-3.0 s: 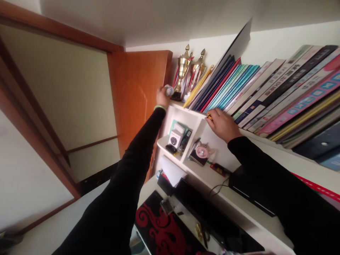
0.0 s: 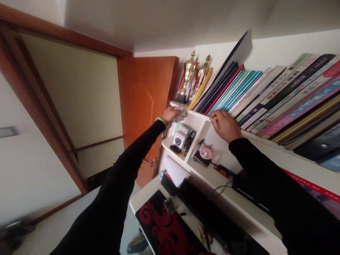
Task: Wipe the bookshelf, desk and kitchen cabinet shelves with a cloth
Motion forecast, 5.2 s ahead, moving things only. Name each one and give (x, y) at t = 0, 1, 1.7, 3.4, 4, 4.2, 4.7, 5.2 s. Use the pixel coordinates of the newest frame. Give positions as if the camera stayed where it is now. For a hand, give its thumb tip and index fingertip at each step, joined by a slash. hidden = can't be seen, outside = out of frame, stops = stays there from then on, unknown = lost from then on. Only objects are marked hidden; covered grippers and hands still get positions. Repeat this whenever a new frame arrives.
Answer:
grey-white cloth: hidden (203, 123) (201, 115) outside outside outside outside outside
small black and yellow item: (215, 118) (190, 112) (187, 98) hidden hidden hidden hidden hidden
right hand: (211, 118)/(210, 116) (195, 125)/(204, 116) (201, 123)/(202, 115) outside outside outside outside outside

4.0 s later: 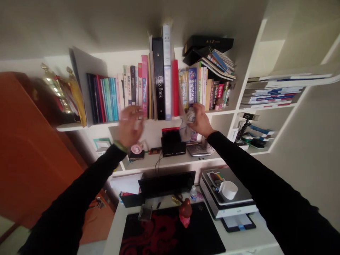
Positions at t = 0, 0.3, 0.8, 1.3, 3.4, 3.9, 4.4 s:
grey-white cloth: (188, 119) (188, 122) (186, 122) (198, 123) hidden (216, 118) (220, 117)
left hand: (142, 122)/(145, 114) (183, 123)/(190, 117) (177, 117)/(185, 116) (177, 118)/(184, 116) (212, 106)/(216, 99) stops
right hand: (190, 123)/(190, 107) (193, 123)/(191, 112) (190, 122)/(188, 113) (201, 123)/(195, 113) unknown

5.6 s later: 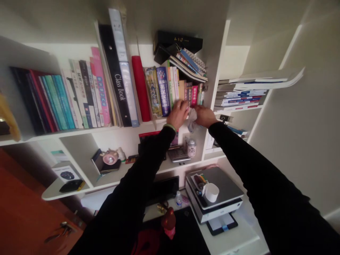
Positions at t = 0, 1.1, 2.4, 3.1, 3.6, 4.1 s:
grey-white cloth: (192, 118) (189, 123) (195, 120) (205, 107) hidden hidden
left hand: (187, 109)/(188, 102) (187, 109)/(188, 101) (190, 108)/(195, 101) (193, 109)/(197, 103) (194, 109)/(199, 101) (197, 108)/(199, 100)
right hand: (195, 119)/(194, 110) (191, 120)/(187, 113) (197, 118)/(195, 110) (207, 104)/(207, 98) unknown

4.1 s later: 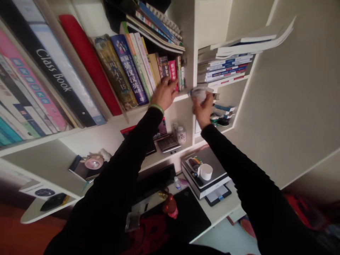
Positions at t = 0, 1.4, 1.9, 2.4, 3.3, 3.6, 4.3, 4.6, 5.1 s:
grey-white cloth: hidden (210, 136) (204, 139) (204, 140) (199, 142) (200, 142) (217, 132) (211, 135) (221, 131)
left hand: (177, 90)/(178, 80) (173, 91)/(177, 79) (172, 92)/(178, 78) (173, 92)/(177, 83) (190, 104)/(191, 99) (200, 114)/(189, 105) (194, 104)/(185, 96) (194, 104)/(185, 96) (192, 107)/(184, 96)

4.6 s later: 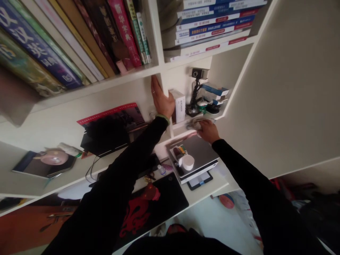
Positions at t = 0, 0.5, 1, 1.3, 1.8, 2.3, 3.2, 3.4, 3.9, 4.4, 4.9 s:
grey-white cloth: (195, 125) (207, 120) (212, 119) (214, 121) (184, 135) (186, 129) (201, 120) (193, 113) (191, 117) (197, 122) (193, 117)
right hand: (198, 130)/(196, 124) (208, 125)/(206, 118) (215, 124)/(211, 117) (217, 124)/(215, 118) (188, 140)/(182, 132) (187, 138)/(183, 130) (201, 118)/(206, 108) (191, 118)/(196, 106) (191, 122)/(190, 113) (199, 122)/(197, 115) (191, 122)/(192, 114)

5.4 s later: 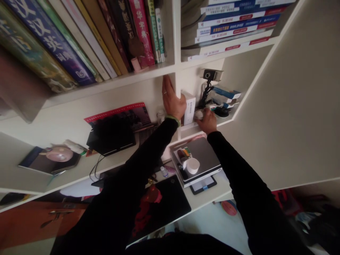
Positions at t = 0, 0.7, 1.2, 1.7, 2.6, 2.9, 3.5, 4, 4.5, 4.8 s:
grey-white cloth: (199, 115) (195, 118) (199, 126) (195, 130) (180, 146) (193, 144) (200, 130) (213, 122) (212, 125) (208, 136)
right hand: (198, 118)/(203, 109) (198, 123)/(196, 111) (201, 128)/(199, 119) (198, 134)/(196, 125) (183, 139)/(181, 133) (192, 134)/(189, 135) (199, 129)/(199, 127) (213, 122)/(213, 119) (212, 121)/(212, 119) (207, 124)/(207, 119)

